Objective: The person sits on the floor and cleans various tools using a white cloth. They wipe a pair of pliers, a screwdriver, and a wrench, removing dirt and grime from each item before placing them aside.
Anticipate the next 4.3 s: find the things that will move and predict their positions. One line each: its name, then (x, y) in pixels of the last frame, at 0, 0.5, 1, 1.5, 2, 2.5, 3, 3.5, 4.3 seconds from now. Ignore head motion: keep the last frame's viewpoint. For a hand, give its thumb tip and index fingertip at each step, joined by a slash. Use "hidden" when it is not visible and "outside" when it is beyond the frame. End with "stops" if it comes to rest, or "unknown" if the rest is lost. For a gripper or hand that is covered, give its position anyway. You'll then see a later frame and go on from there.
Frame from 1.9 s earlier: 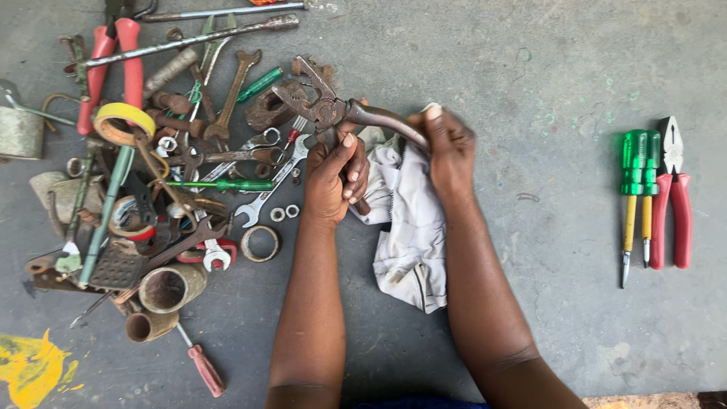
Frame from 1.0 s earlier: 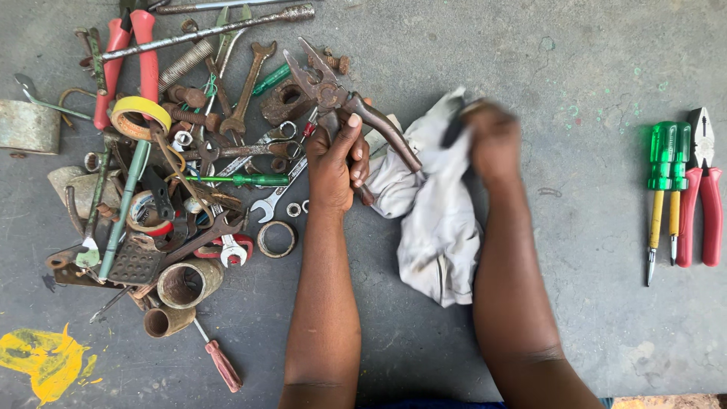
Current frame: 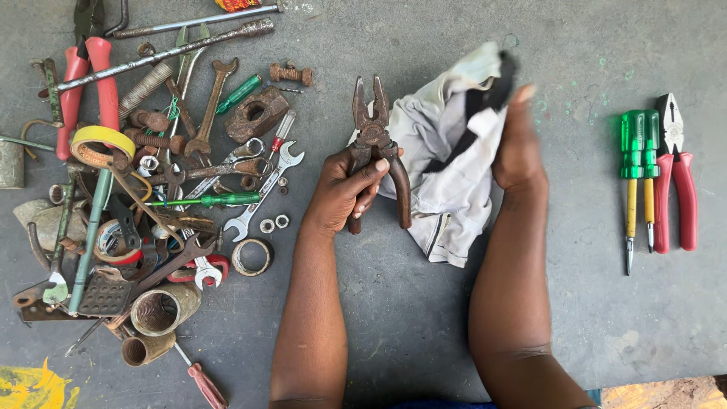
rusty brown pliers: (375, 147) (372, 147) (381, 146) (386, 138) (370, 102) (399, 129) (416, 138) (429, 152) (400, 138)
white cloth with black trim: (451, 153) (452, 126) (428, 139) (417, 138) (404, 151) (424, 169) (433, 146) (437, 151) (419, 142)
left hand: (384, 161)/(395, 155) (381, 162)/(386, 163) (388, 168)/(384, 177) (366, 176)/(365, 173) (350, 146)/(359, 146) (357, 150)/(367, 175) (372, 155)/(382, 179) (394, 167)/(398, 191) (389, 150)/(395, 171)
right hand: (529, 90)/(482, 80) (528, 110)/(496, 93) (424, 111)/(409, 106) (425, 119)/(417, 108) (402, 147)/(400, 132) (428, 135)/(415, 124) (441, 104)/(433, 88) (444, 107)/(440, 89) (431, 118)/(431, 93)

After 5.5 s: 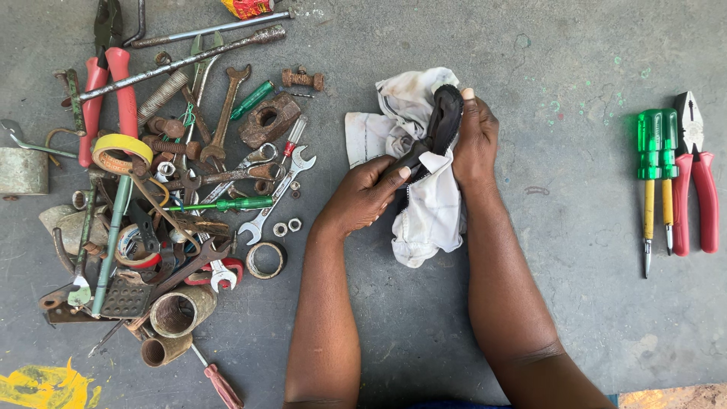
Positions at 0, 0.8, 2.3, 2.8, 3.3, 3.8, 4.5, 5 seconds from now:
rusty brown pliers: (416, 152) (403, 147) hidden hidden (346, 93) (396, 109) (403, 123) (403, 127)
white cloth with black trim: (420, 165) (414, 146) (449, 193) (442, 174) (495, 143) (414, 168) (426, 177) (429, 175)
left hand: (407, 170)/(405, 185) (400, 158)/(405, 173) (415, 195)/(411, 207) (411, 186)/(410, 190) (316, 137)/(350, 141) (386, 149)/(385, 166) (381, 158)/(378, 178) (388, 163)/(387, 181)
right hand: (468, 100)/(447, 102) (482, 91)/(469, 73) (466, 125)/(437, 119) (461, 127)/(438, 121) (577, 94)/(549, 76) (407, 129)/(403, 110) (416, 128)/(409, 121) (434, 126)/(422, 120)

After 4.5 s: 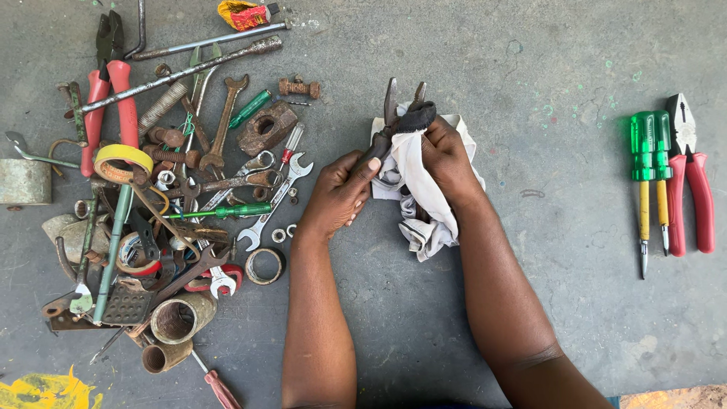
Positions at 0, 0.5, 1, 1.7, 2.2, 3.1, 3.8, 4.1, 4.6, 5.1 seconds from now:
rusty brown pliers: (395, 127) (396, 131) (404, 121) (342, 111) (316, 100) (418, 137) (415, 134) (405, 123) (301, 107) (297, 114)
white cloth with black trim: (420, 180) (424, 178) (429, 176) (414, 193) (415, 196) (439, 182) (437, 181) (432, 182) (414, 189) (441, 166)
left hand: (376, 162)/(373, 182) (383, 167)/(383, 184) (393, 157)/(392, 172) (337, 150)/(353, 165) (305, 140)/(334, 154) (397, 158)/(398, 177) (393, 158)/(389, 178) (385, 153)/(388, 172) (281, 156)/(320, 156) (304, 171)/(319, 159)
right hand: (408, 133)/(401, 127) (427, 130)/(415, 125) (436, 134)/(425, 130) (400, 161)/(390, 158) (420, 153)/(409, 152) (437, 128)/(428, 122) (452, 126)/(442, 117) (431, 139)/(423, 128) (404, 157)/(398, 147) (462, 108)/(455, 99)

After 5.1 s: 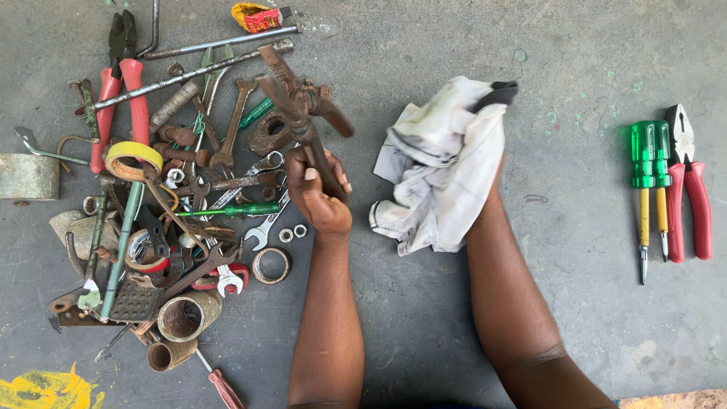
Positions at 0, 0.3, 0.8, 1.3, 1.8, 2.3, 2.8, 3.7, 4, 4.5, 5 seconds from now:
rusty brown pliers: (304, 114) (368, 108) (420, 104) (408, 124) (413, 128) (423, 116) (327, 107) (415, 145) (406, 167) (403, 154) (394, 151)
white cloth with black trim: (445, 168) (417, 189) (435, 183) (430, 189) (429, 189) (442, 185) (432, 208) (435, 193) (423, 194) (425, 191) (417, 188)
left hand: (310, 169)/(325, 158) (393, 161)/(386, 153) (359, 145)/(352, 137) (375, 145)/(372, 164) (389, 153)/(377, 169) (397, 149)/(402, 165) (314, 143)/(349, 158) (380, 155)/(391, 179) (382, 161)/(402, 190) (404, 214)/(410, 195) (403, 212)/(405, 210)
right hand: (468, 111)/(461, 102) (426, 147)/(411, 139) (451, 134)/(442, 131) (433, 138)/(421, 126) (450, 128)/(438, 121) (455, 135)/(446, 120) (406, 168)/(396, 165) (439, 137)/(433, 126) (430, 136)/(414, 137) (431, 140)/(427, 138) (421, 144)/(412, 135)

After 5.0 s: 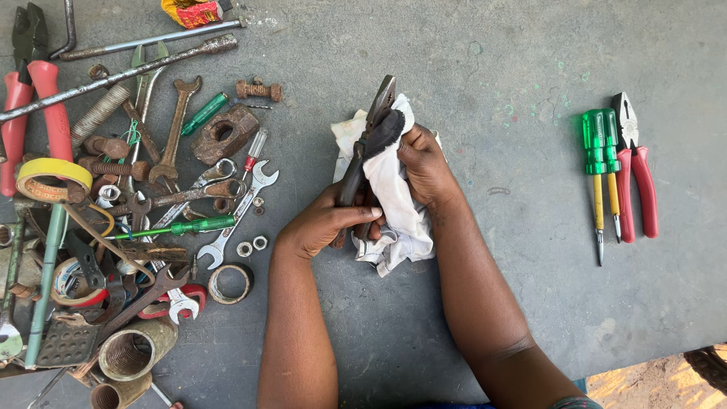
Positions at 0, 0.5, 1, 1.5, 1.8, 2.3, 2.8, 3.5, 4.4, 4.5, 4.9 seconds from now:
rusty brown pliers: (365, 148) (368, 148) (372, 144) (404, 127) (387, 131) (361, 113) (377, 123) (362, 116) (290, 100) (284, 97) (269, 98)
white cloth with black trim: (389, 184) (393, 189) (397, 190) (397, 186) (398, 186) (381, 185) (392, 184) (386, 179) (368, 198) (367, 202) (367, 213)
left hand: (378, 211)/(379, 208) (384, 203)/(385, 204) (364, 204)/(387, 207) (346, 175)/(398, 184) (377, 192)/(392, 192) (351, 161)/(364, 200) (365, 172)/(377, 206) (357, 155)/(359, 163) (293, 147)/(307, 148) (287, 147)/(302, 148) (271, 148)/(299, 149)
right hand: (390, 140)/(381, 130) (381, 135)/(377, 131) (396, 149)/(388, 137) (409, 134)/(396, 129) (399, 133)/(395, 121) (371, 147)/(373, 125) (412, 135)/(402, 128) (382, 147)/(377, 127) (350, 157)/(339, 150) (356, 154)/(342, 163) (338, 195)/(335, 193)

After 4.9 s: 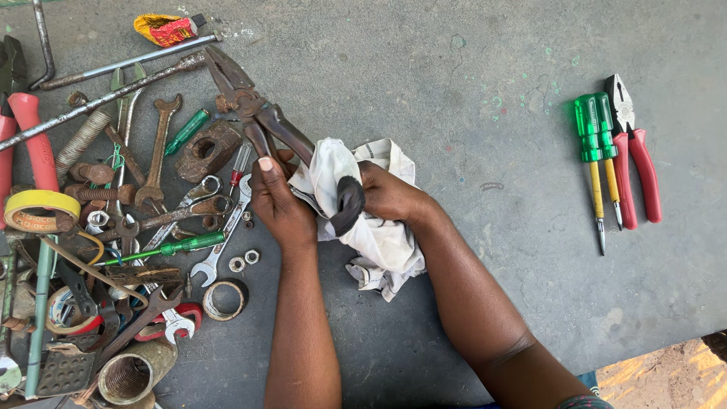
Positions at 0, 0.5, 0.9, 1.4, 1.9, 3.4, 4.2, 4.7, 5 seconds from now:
rusty brown pliers: (257, 112) (243, 119) (242, 119) (342, 130) (375, 145) (291, 157) (245, 171) (547, 188) (594, 176)
white cloth with black trim: (366, 218) (363, 222) (363, 221) (377, 203) (387, 200) (370, 229) (368, 237) stops
left hand: (262, 163)/(292, 161) (243, 160)/(277, 162) (243, 158)/(278, 158) (319, 163)/(345, 174) (338, 176)/(345, 160) (322, 193)/(327, 179) (299, 211)/(301, 195) (561, 232)/(543, 209) (605, 213)/(587, 199)
right hand: (335, 202)/(332, 201) (326, 202)/(317, 171) (332, 189)/(320, 167) (369, 145)/(377, 125) (401, 130)/(394, 126) (365, 253)/(374, 212) (424, 254)/(443, 220) (709, 185)/(705, 182) (684, 171)/(681, 172)

